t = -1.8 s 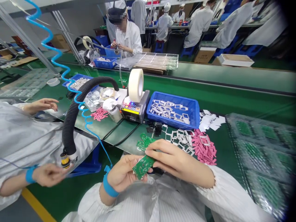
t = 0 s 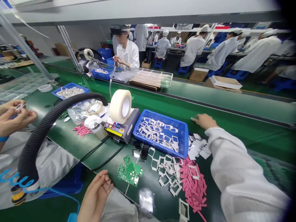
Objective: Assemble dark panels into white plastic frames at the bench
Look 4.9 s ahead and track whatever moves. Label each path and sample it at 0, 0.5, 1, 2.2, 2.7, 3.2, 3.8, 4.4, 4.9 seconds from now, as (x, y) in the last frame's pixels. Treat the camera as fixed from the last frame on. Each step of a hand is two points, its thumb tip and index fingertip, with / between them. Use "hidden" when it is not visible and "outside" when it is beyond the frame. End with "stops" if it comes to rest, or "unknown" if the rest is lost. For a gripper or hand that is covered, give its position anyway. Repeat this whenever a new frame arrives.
green circuit board: (194, 120) (207, 137) stops
white plastic frame: hidden (153, 163) (122, 181) (35, 195) outside outside outside (98, 206) outside
dark glass panel: hidden hidden hidden (37, 192) outside outside outside (111, 194) (111, 206)
left hand: (106, 174)/(106, 170) (121, 182)/(121, 180) (121, 183)/(123, 170) (36, 190)/(40, 182) outside/(52, 220) outside outside (95, 197)/(108, 197) (93, 218)/(110, 212)
right hand: (189, 109)/(189, 109) (153, 167)/(153, 166) (128, 179)/(128, 178) (19, 204)/(24, 198) outside/(47, 219) outside (110, 219)/outside (141, 195)/(140, 205) (110, 210)/(110, 200)

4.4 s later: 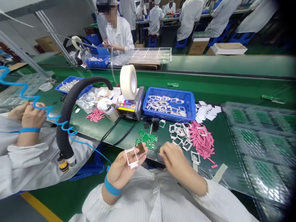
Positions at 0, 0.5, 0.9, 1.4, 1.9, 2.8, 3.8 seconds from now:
white plastic frame: (132, 157) (137, 166) (127, 173) (135, 180) (138, 179) (133, 157) (136, 150)
dark glass panel: (140, 149) (143, 155) (142, 162) (142, 161) (144, 159) (141, 149) (143, 150)
left hand: (128, 152)/(138, 151) (132, 161)/(143, 158) (120, 164)/(135, 164) (130, 186)/(142, 172) (136, 191)/(146, 172) (126, 151)/(138, 149) (141, 154)/(136, 143)
right hand: (162, 152)/(162, 158) (142, 158)/(141, 152) (148, 175)/(145, 155) (147, 152)/(148, 156) (147, 151)/(149, 156) (162, 150)/(161, 153) (145, 155)/(150, 148)

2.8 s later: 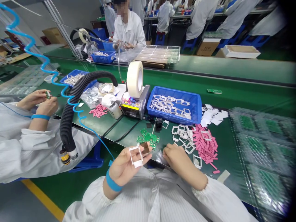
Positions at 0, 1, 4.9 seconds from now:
white plastic frame: (136, 156) (139, 148) (134, 152)
dark glass panel: (145, 149) (146, 150) (133, 151)
left hand: (130, 149)/(141, 148) (143, 153)/(139, 142) (128, 151)/(133, 147)
right hand: (164, 150)/(163, 154) (149, 155)/(154, 148) (189, 75)/(190, 69)

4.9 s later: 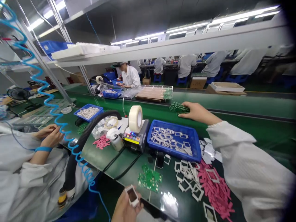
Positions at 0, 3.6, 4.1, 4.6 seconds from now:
white plastic frame: (132, 196) hidden hidden (142, 213)
dark glass panel: (132, 195) hidden hidden (142, 214)
stack of green circuit boards: (179, 108) (149, 179) stops

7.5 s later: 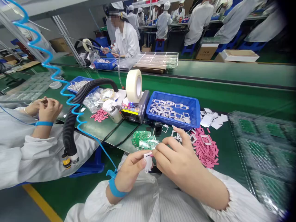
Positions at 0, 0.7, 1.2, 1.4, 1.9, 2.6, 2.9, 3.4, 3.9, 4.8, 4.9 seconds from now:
white plastic frame: (148, 162) (146, 165) (142, 157) (139, 156) (79, 166) (122, 149) (135, 149) (137, 149) (123, 151) (128, 155) (132, 155)
dark glass panel: hidden hidden hidden hidden (79, 166) (122, 149) (135, 149) (137, 149) hidden hidden hidden
white backing sheet: (148, 163) (145, 165) (142, 157) (139, 157) hidden hidden hidden hidden hidden (129, 155) (132, 155)
pink rubber strip: (149, 154) (147, 156) (147, 153) hidden hidden hidden hidden hidden hidden (129, 161) (132, 162)
strip of tape: hidden hidden hidden hidden (137, 118) (127, 157) (137, 152) (136, 145) hidden hidden hidden
left hand: (146, 160)/(154, 151) (143, 155)/(152, 168) (141, 162)/(144, 145) (138, 166)/(143, 153) (77, 167)/(77, 159) (121, 150)/(120, 144) (133, 151)/(137, 143) (137, 150)/(137, 144) (126, 152)/(128, 149) (127, 152)/(131, 148) (130, 151)/(134, 148)
right hand: (157, 151)/(156, 158) (149, 155)/(142, 151) (147, 164)/(143, 150) (134, 164)/(134, 155) (137, 119)/(135, 120) (126, 160)/(129, 164) (138, 151)/(138, 156) (142, 143)/(142, 147) (126, 179)/(123, 153) (149, 145)/(149, 143) (152, 142)/(150, 143)

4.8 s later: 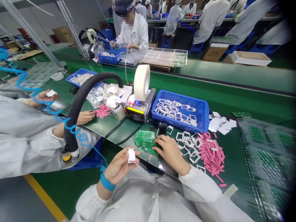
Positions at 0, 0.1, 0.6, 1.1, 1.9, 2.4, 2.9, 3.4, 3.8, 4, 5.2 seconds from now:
white plastic frame: (131, 156) (135, 156) (146, 163) hidden hidden hidden hidden hidden hidden hidden hidden
white backing sheet: (132, 156) (135, 156) (146, 163) hidden hidden hidden hidden hidden hidden hidden hidden
pink rubber strip: (132, 162) (135, 163) (146, 169) hidden hidden hidden hidden hidden hidden hidden hidden
green circuit board: (151, 144) (152, 142) (154, 155) (143, 155) (144, 151) (204, 109) (249, 108) (284, 107) stops
white plastic frame: hidden hidden hidden hidden hidden hidden hidden (188, 102) (153, 165) (148, 163) (71, 165)
dark glass panel: hidden hidden hidden hidden hidden hidden hidden hidden hidden (164, 135) (74, 170)
left hand: (130, 152)/(134, 148) (134, 152)/(137, 149) (144, 156)/(150, 156) (143, 157)/(146, 148) (142, 153)/(146, 145) (152, 144)/(154, 135) (140, 147)/(139, 145) (149, 150)/(149, 148) (152, 161)/(153, 152) (148, 161)/(148, 152) (73, 165)/(75, 156)
right hand: (153, 146)/(153, 144) (156, 143)/(155, 144) (158, 149)/(159, 148) (145, 153)/(151, 158) (155, 147)/(147, 152) (176, 126)/(178, 124) unknown

